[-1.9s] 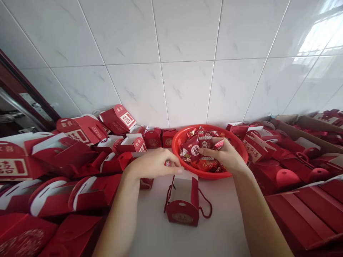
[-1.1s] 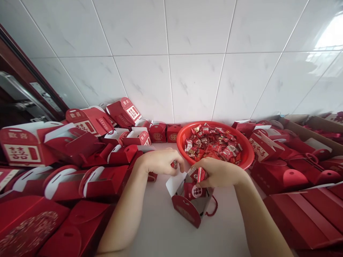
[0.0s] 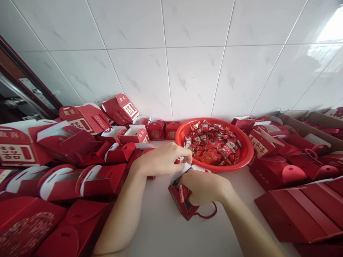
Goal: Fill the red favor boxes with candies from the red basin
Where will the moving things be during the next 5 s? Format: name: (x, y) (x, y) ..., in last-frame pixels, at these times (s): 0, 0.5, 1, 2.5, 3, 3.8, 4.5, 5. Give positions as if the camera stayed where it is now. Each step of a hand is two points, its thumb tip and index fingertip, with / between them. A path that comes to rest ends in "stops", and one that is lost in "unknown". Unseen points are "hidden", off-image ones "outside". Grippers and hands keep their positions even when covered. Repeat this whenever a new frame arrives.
red favor box with red cord handle: (188, 196) (190, 196) (190, 197) (195, 201) (193, 197) (195, 198) (197, 202) (196, 198)
bunch of dark red candy packets: (183, 189) (186, 186) (192, 176) (191, 190) (197, 185) (193, 195) (190, 195) (194, 195)
left hand: (184, 164)/(187, 169) (184, 165)/(187, 169) (183, 165)/(185, 168) (182, 207)/(179, 181) (184, 195)/(185, 176) (183, 203)/(179, 195) (186, 217)/(177, 193) (185, 213)/(179, 190)
right hand: (198, 198)/(194, 195) (189, 197)/(190, 195) (191, 189)/(185, 177) (194, 197)/(189, 193) (198, 183)/(190, 181) (201, 192)/(198, 193) (193, 203)/(198, 202) (202, 187)/(197, 185)

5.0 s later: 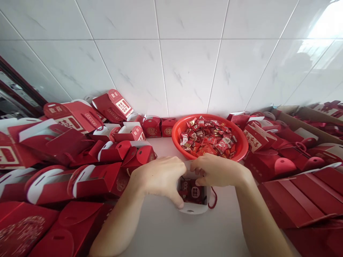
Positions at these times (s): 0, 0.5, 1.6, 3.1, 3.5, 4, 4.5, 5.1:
red favor box with red cord handle: (193, 193) (191, 191) (188, 197) (188, 198) (188, 200) (187, 199) (187, 198) (205, 202)
left hand: (182, 209)/(176, 187) (179, 184)/(185, 176) (177, 185)/(187, 174) (187, 219)/(191, 180) (187, 202)/(189, 178) (184, 189)/(186, 181) (184, 190)/(182, 185) (201, 193)/(202, 183)
right hand: (199, 182)/(194, 180) (213, 169)/(205, 164) (199, 185)/(210, 183) (196, 190)/(198, 183) (199, 185)/(201, 179) (198, 184)/(202, 179) (205, 180)/(206, 178) (213, 184)/(212, 173)

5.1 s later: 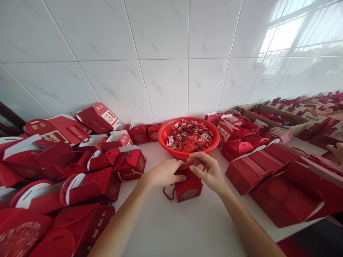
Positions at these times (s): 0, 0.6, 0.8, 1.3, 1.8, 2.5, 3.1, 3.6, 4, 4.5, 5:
red favor box with red cord handle: (188, 183) (190, 181) (189, 181) (193, 177) (197, 177) (202, 176) (207, 173) (216, 161) (217, 160) (221, 156) (221, 156)
left hand: (185, 179)/(186, 172) (169, 174)/(174, 165) (174, 169)/(178, 163) (186, 164)/(187, 156) (192, 166)/(196, 154) (193, 167)/(193, 154) (194, 174)/(196, 162) (191, 176)/(192, 168) (189, 179)/(192, 171) (187, 180)/(190, 173) (179, 168)/(182, 160)
right hand: (190, 166)/(190, 159) (190, 170)/(185, 171) (190, 169)/(185, 170) (202, 157)/(200, 150) (195, 163)/(196, 157) (200, 160)/(196, 154) (208, 150)/(204, 147) (224, 142)/(223, 141) (219, 146)/(218, 144) (194, 170)/(193, 171) (202, 168)/(202, 163)

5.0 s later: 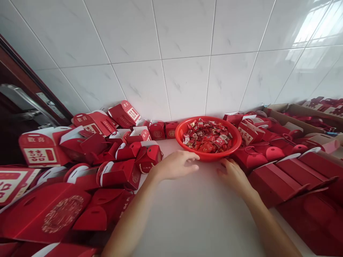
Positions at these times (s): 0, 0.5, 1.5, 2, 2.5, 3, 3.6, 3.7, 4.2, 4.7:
red favor box with tan rope handle: (149, 158) (149, 158) (196, 176) (195, 174) (196, 174) (194, 181) (193, 182) (192, 181) (190, 179) (194, 176)
left hand: (197, 167)/(200, 159) (142, 143)/(149, 140) (192, 154)/(197, 161) (192, 152)/(196, 156) (175, 175)/(192, 164) (173, 182)/(189, 157) (174, 184)/(188, 159) (173, 184)/(186, 158) (176, 184)/(184, 158) (177, 179)/(184, 155)
right hand: (219, 169)/(219, 165) (209, 171)/(205, 169) (195, 180)/(208, 173) (215, 164)/(212, 172) (219, 164)/(216, 172) (211, 165)/(209, 164) (207, 176)/(209, 189) (202, 181)/(215, 195) (198, 187)/(204, 184) (201, 179)/(207, 176)

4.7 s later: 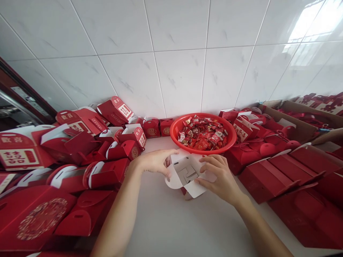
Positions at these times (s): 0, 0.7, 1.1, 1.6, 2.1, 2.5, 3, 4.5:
left hand: (171, 178)/(179, 153) (180, 163)/(183, 153) (185, 142)/(187, 137) (189, 130)/(192, 126) (193, 132)/(195, 124) (184, 136)/(192, 132) (185, 137)/(189, 132) (202, 122)/(204, 119)
right hand: (195, 177)/(201, 174) (202, 173)/(203, 176) (207, 168)/(205, 167) (213, 163)/(210, 167) (211, 163)/(210, 168) (211, 163)/(209, 169) (211, 163)/(210, 170) (215, 120)/(215, 120)

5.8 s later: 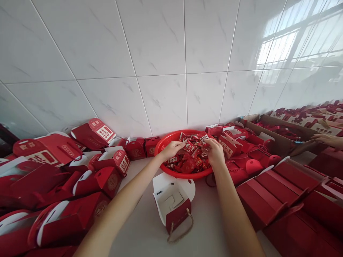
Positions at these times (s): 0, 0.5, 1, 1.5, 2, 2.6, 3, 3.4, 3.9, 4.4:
small white and red wrapped candy: (205, 139) (199, 142) (196, 144) (197, 143) (197, 144) (195, 147) hidden hidden hidden hidden
left hand: (188, 143)/(188, 149) (185, 139)/(188, 144) (189, 150)/(190, 144) (190, 153)/(190, 146) (188, 147)/(187, 145) (181, 143)/(179, 143) (186, 146)/(184, 146) (179, 148)/(178, 151) (186, 161)/(186, 156) (191, 163)/(195, 154)
right hand: (204, 140)/(207, 141) (196, 143)/(200, 143) (194, 144)/(197, 144) (195, 144)/(198, 144) (195, 144)/(198, 144) (194, 149)/(194, 147) (191, 147)/(191, 146) (191, 149)/(191, 148) (191, 150)/(192, 149) (194, 145)/(198, 146)

